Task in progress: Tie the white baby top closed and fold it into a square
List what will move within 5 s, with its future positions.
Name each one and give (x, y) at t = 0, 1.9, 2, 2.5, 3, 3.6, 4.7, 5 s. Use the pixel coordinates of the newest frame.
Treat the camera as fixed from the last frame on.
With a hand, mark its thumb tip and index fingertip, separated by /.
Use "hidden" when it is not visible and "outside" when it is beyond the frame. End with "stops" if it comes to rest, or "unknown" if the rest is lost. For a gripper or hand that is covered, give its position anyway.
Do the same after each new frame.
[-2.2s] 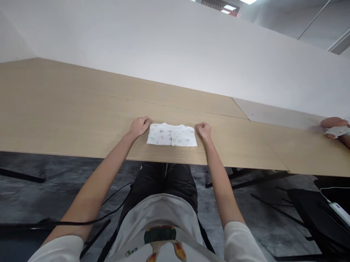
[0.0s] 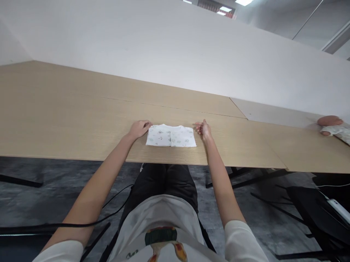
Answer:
right hand: (205, 118)/(195, 125) (212, 132)/(214, 131) (214, 128)/(214, 128) (180, 123)/(178, 125) (179, 125)/(178, 125) (182, 125)/(180, 122) (181, 132)/(181, 127) (181, 131)/(182, 125)

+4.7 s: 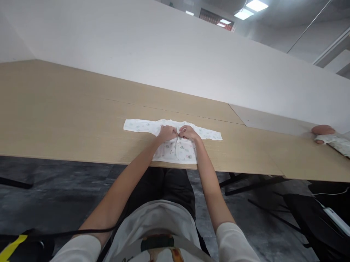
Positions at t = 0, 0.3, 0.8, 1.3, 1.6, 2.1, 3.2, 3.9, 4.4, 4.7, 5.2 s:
right hand: (181, 136)/(180, 131) (181, 135)/(182, 129) (178, 134)/(179, 129) (182, 136)/(185, 135) (179, 146)/(184, 146) (180, 145)/(183, 145) (181, 129)/(187, 133) (181, 129)/(181, 130) stops

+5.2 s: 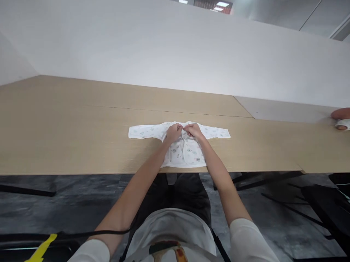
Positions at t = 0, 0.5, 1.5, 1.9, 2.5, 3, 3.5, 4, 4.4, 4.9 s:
left hand: (181, 127)/(182, 128) (180, 128)/(181, 127) (176, 134)/(179, 136) (182, 134)/(184, 135) (183, 136)/(185, 135) (183, 135)/(185, 135) (180, 134)/(181, 136) (182, 136)/(182, 137) (179, 140)/(181, 141) (184, 144)/(184, 144)
right hand: (183, 130)/(184, 130) (185, 131)/(186, 131) (180, 139)/(186, 138) (185, 137)/(188, 138) (189, 137)/(190, 137) (187, 137)/(187, 137) (186, 137)/(187, 137) (186, 137)/(187, 137) (183, 140)/(190, 141) (185, 147)/(190, 147)

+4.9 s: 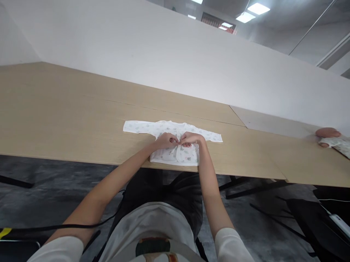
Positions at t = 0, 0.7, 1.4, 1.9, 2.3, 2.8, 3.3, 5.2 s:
left hand: (178, 144)/(178, 144) (177, 145)/(177, 145) (177, 143)/(177, 145) (178, 143)/(177, 145) (177, 144)/(178, 145) (175, 145)/(176, 146) (163, 126)/(162, 124) (117, 135)/(110, 120)
right hand: (179, 146)/(184, 147) (180, 146)/(182, 147) (182, 146)/(180, 146) (179, 146)/(180, 147) (179, 147)/(181, 148) (179, 146)/(181, 147) (196, 125)/(195, 128) (185, 136)/(188, 128)

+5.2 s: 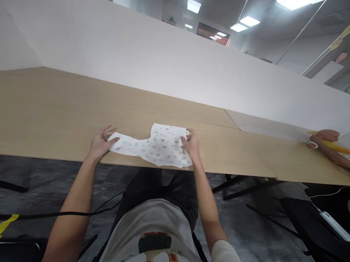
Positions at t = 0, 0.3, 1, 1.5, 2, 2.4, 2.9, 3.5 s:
white patterned baby top: (168, 146) (169, 145) (169, 145) (169, 145) (170, 146) (172, 144) (170, 137) (173, 137)
left hand: (119, 137)/(111, 123) (120, 135)/(107, 121) (173, 150)/(184, 142) (178, 156)/(183, 153) (147, 160)/(154, 157) (148, 145)/(155, 143) (154, 127)/(157, 125) (157, 128)/(156, 126)
right hand: (182, 137)/(185, 130) (156, 155)/(158, 143) (125, 230)/(114, 222) (138, 222)/(132, 214) (193, 162)/(185, 160) (197, 155)/(193, 152) (189, 134)/(189, 132) (193, 133)/(192, 133)

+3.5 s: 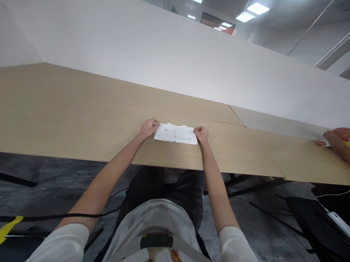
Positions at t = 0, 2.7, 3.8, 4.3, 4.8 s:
white patterned baby top: (176, 135) (171, 141) (173, 138) stops
left hand: (159, 125)/(158, 123) (148, 122)/(144, 121) (174, 126)/(175, 126) (176, 125)/(177, 126) (175, 131)/(175, 132)
right hand: (196, 131)/(195, 130) (204, 135)/(207, 132) (178, 126)/(175, 125) (181, 126)/(179, 123) (181, 128)/(180, 125)

